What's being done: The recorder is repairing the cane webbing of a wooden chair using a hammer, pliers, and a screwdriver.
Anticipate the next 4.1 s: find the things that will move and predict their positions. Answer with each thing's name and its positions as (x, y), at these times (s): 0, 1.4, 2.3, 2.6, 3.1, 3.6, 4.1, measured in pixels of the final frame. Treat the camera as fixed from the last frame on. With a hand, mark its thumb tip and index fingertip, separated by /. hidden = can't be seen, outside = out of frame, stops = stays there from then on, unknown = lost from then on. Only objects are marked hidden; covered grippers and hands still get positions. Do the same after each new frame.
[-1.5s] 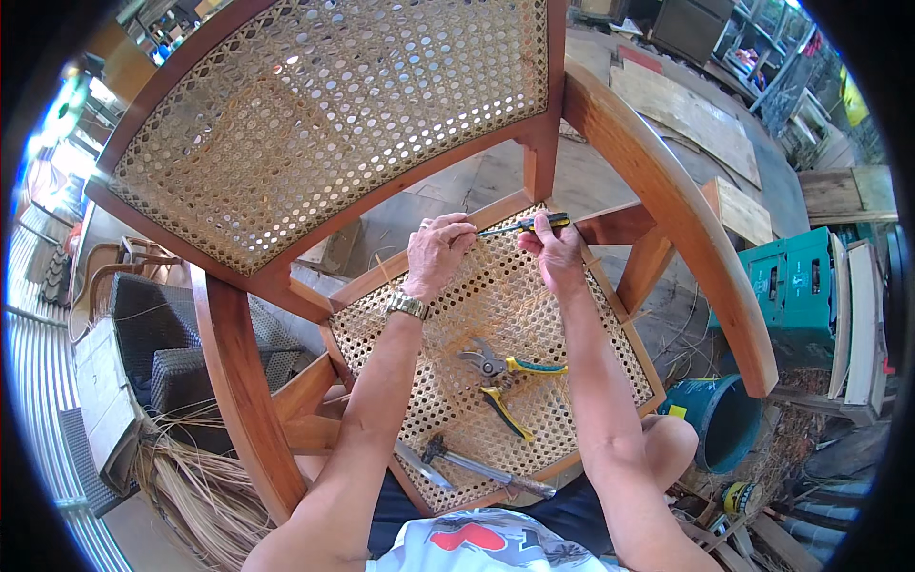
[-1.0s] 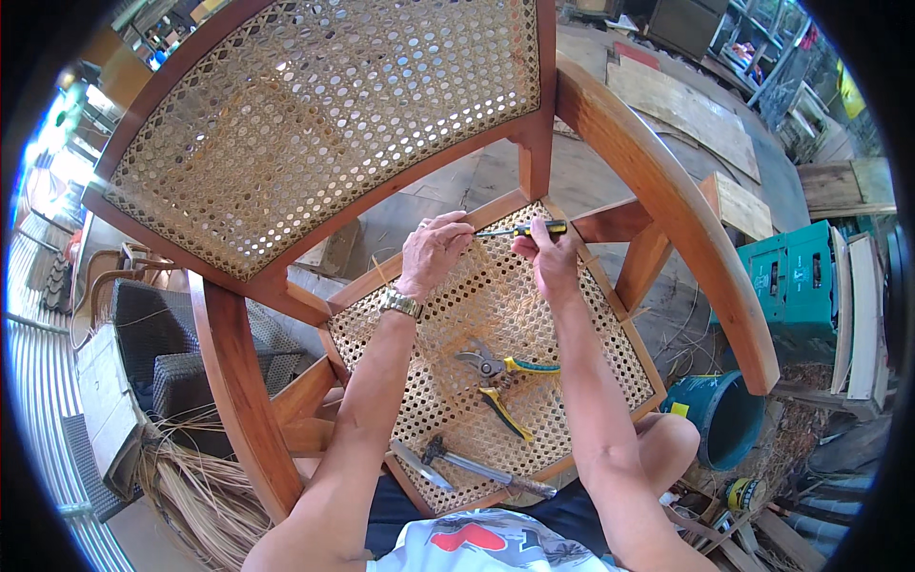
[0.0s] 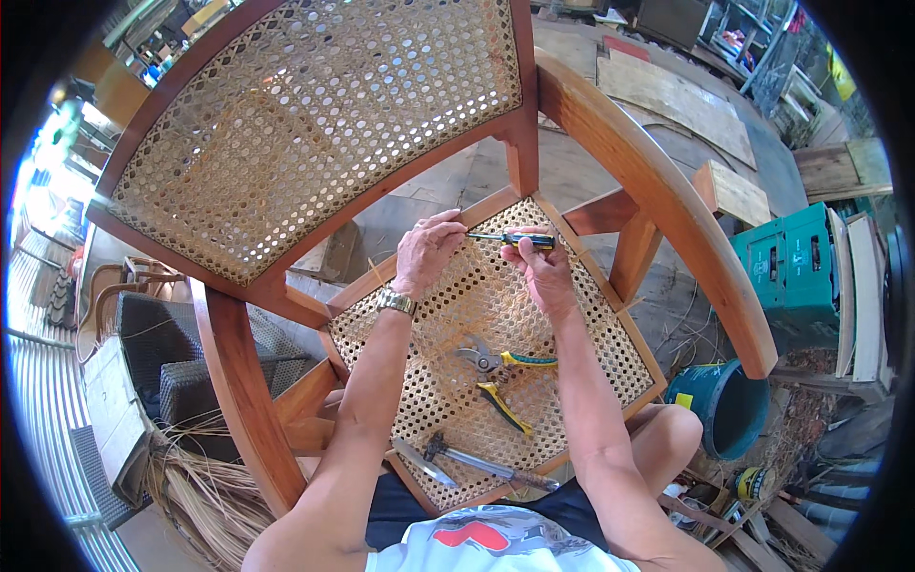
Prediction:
black and yellow screwdriver: (513, 239) (528, 236) (502, 206) (474, 208) (485, 183) (527, 216) (510, 210)
right hand: (522, 240)/(522, 233) (546, 238)/(543, 231) (489, 203)/(505, 202) (458, 214)/(476, 211) (464, 187)/(480, 180) (530, 206)/(538, 209) (513, 199)/(523, 205)

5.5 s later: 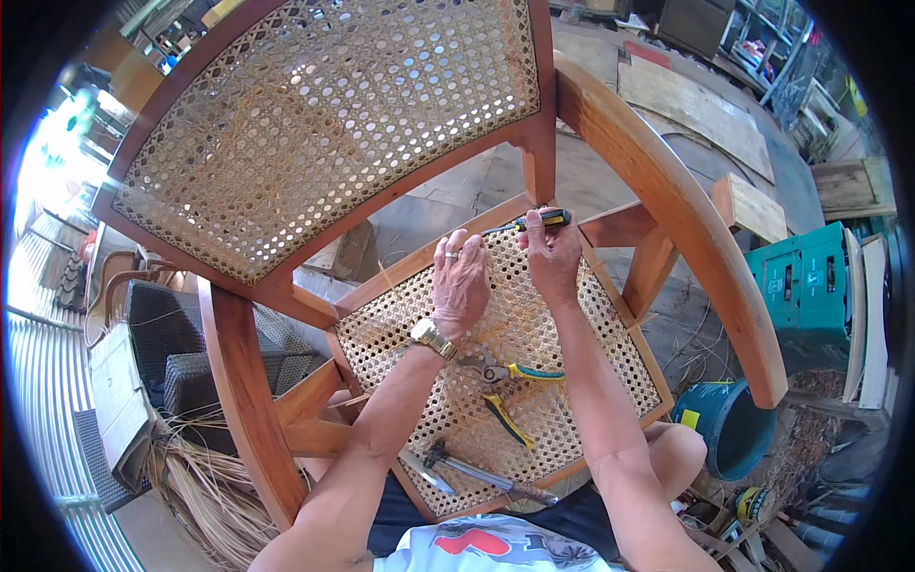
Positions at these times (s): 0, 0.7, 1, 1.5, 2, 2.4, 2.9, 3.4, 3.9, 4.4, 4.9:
black and yellow screwdriver: (525, 222) (524, 224) (533, 227) (471, 215) (486, 185) (547, 213) (546, 236) (537, 262) (521, 249) stops
left hand: (480, 266)/(483, 242) (480, 265)/(482, 244) (482, 270)/(481, 249) (479, 266)/(479, 240) (482, 263)/(482, 243) (482, 258)/(478, 238) (470, 228)/(457, 237) (477, 243)/(478, 236) (479, 242)/(480, 240) (482, 240)/(478, 238) (484, 234)/(481, 231)
right hand: (529, 213)/(538, 220) (529, 212)/(537, 221) (532, 217)/(537, 224) (461, 218)/(477, 204) (468, 198)/(480, 181) (553, 201)/(557, 211) (559, 225)/(563, 233) (520, 243)/(527, 249) (493, 248)/(506, 251) (487, 244)/(494, 248) (487, 245)/(493, 246)

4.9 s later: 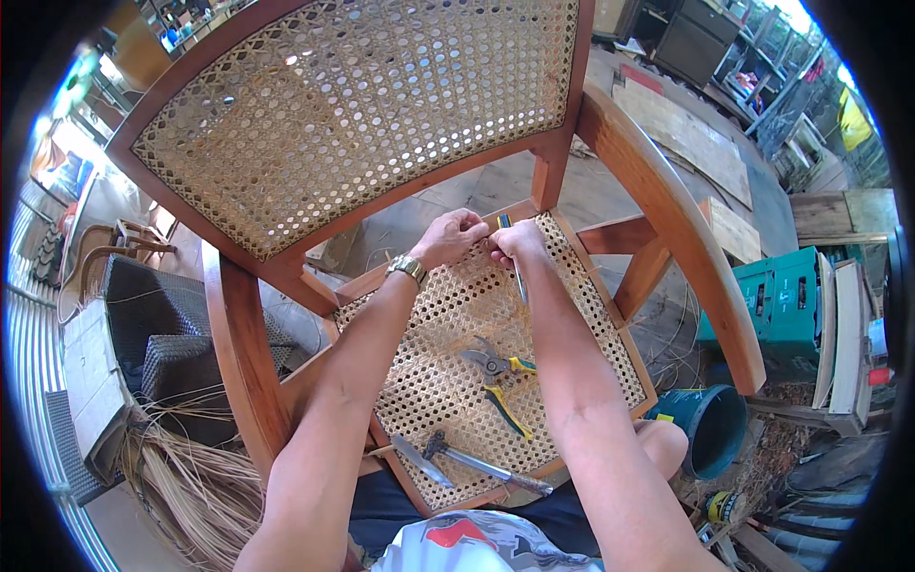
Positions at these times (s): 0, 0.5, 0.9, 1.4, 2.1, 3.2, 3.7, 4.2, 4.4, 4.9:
black and yellow screwdriver: (512, 253) (514, 251) (518, 250) (519, 251) (518, 243) (547, 235) (526, 208) (519, 211) (493, 213) (482, 220)
left hand: (484, 234)/(480, 231) (482, 242)/(475, 233) (481, 243)/(477, 234) (481, 243)/(476, 234) (481, 238)/(478, 233) (499, 268)/(488, 242) (507, 268)/(488, 240) (509, 267)/(489, 237) (501, 270)/(484, 237) (499, 271)/(483, 237)
right hand: (486, 245)/(492, 247) (488, 246)/(492, 250) (488, 241)/(492, 246) (489, 243)/(494, 249) (484, 243)/(496, 248) (528, 216)/(535, 225) (523, 192)/(532, 200) (514, 198)/(527, 200) (483, 213)/(499, 203) (475, 227)/(485, 217)

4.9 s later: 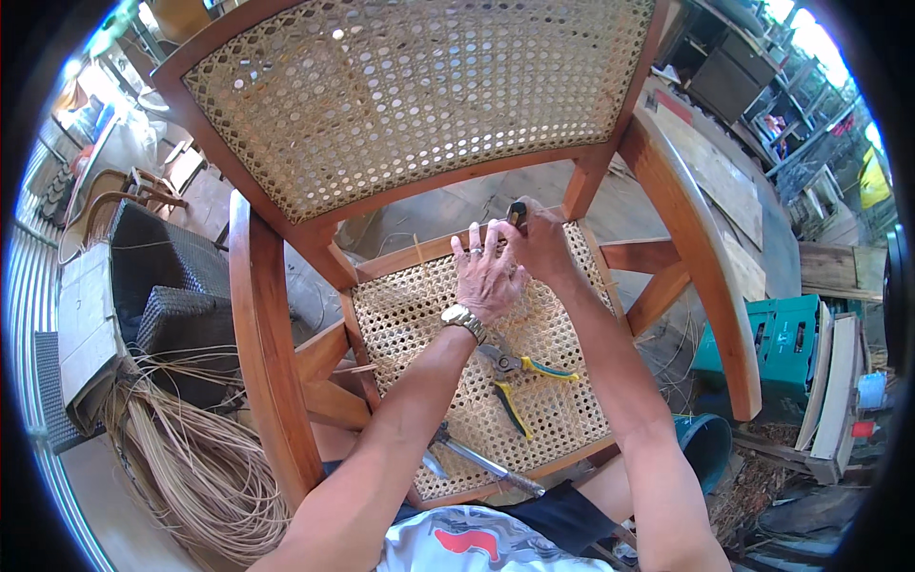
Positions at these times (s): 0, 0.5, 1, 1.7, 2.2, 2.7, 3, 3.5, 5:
black and yellow screwdriver: (515, 219) (559, 197) (561, 214) (550, 219) (554, 217) (527, 221) (521, 209) (477, 184) (518, 209)
metal-handled claw hammer: (486, 463) (486, 463) (486, 463) (486, 463) (486, 463) (486, 463) (486, 463) (486, 463) (579, 334)
left hand: (521, 271)/(510, 236) (528, 267)/(514, 237) (524, 266)/(508, 235) (526, 263)/(511, 237) (524, 263)/(510, 240) (512, 264)/(503, 233) (517, 268)/(511, 230) (499, 232)/(486, 207) (508, 257)/(510, 237)
right hand: (507, 225)/(517, 216) (551, 190)/(561, 187) (568, 203)/(572, 208) (547, 208)/(560, 213) (555, 203)/(557, 214) (510, 220)/(526, 212) (502, 220)/(525, 205) outside (583, 360)/(595, 339)

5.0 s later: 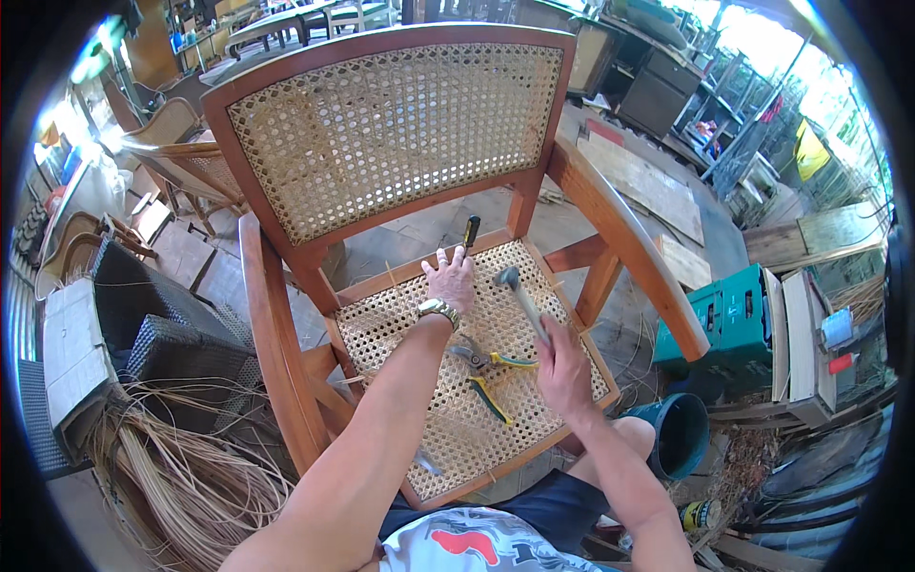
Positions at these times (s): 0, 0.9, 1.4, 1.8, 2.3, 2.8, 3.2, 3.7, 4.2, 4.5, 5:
black and yellow screwdriver: (469, 237) (467, 236) (467, 239) (460, 241) (459, 243) (472, 240) (501, 210) (498, 237) (477, 233) stops
metal-handled claw hammer: (532, 315) (514, 228) (533, 247) (568, 390) (504, 435) stops
left hand: (465, 278)/(464, 262) (464, 276)/(465, 260) (465, 279)/(465, 260) (458, 261)/(456, 239) (453, 266)/(449, 253) (464, 263)/(451, 255) stops
right hand: (541, 342)/(547, 321) (522, 249)/(520, 221) (538, 271)/(540, 253) (561, 399)/(567, 403) (506, 391)/(511, 367) (462, 242)/(466, 237) (497, 204)/(518, 182) (498, 229)/(518, 214) (468, 233)/(480, 218) (479, 243)/(498, 211) (503, 455)/(509, 443)

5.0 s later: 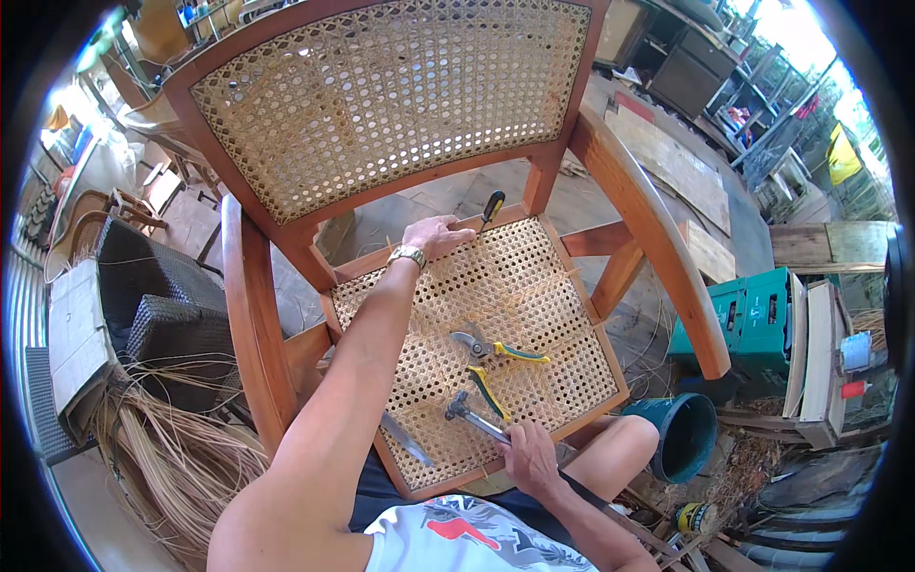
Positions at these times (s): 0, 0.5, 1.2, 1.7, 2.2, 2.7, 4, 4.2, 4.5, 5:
black and yellow screwdriver: (490, 212) (490, 212) (490, 212) (487, 201) (492, 203) (450, 206) (444, 221) (476, 225) (440, 209) (417, 228)
metal-handled claw hammer: (496, 432) (534, 232) (546, 242) (541, 322) (527, 290) (509, 275) (477, 401) (462, 421) (431, 390) (416, 369)
left hand: (473, 234)/(457, 230) (477, 237)/(455, 229) (466, 239)/(446, 220) (504, 181)/(494, 201) (516, 189)/(498, 213) (468, 215)/(452, 217) (474, 235)/(437, 235) (495, 240)/(461, 244) (461, 219)/(445, 223) (406, 242)/(402, 208)
right hand: (500, 448)/(507, 436) (542, 260)/(546, 229) (548, 268)/(549, 240) (541, 346)/(550, 325) (531, 308)/(537, 286) (518, 286)/(519, 264) (491, 428)/(495, 408) (483, 447)/(487, 427) (472, 429)/(481, 421) (633, 520)/(648, 516)

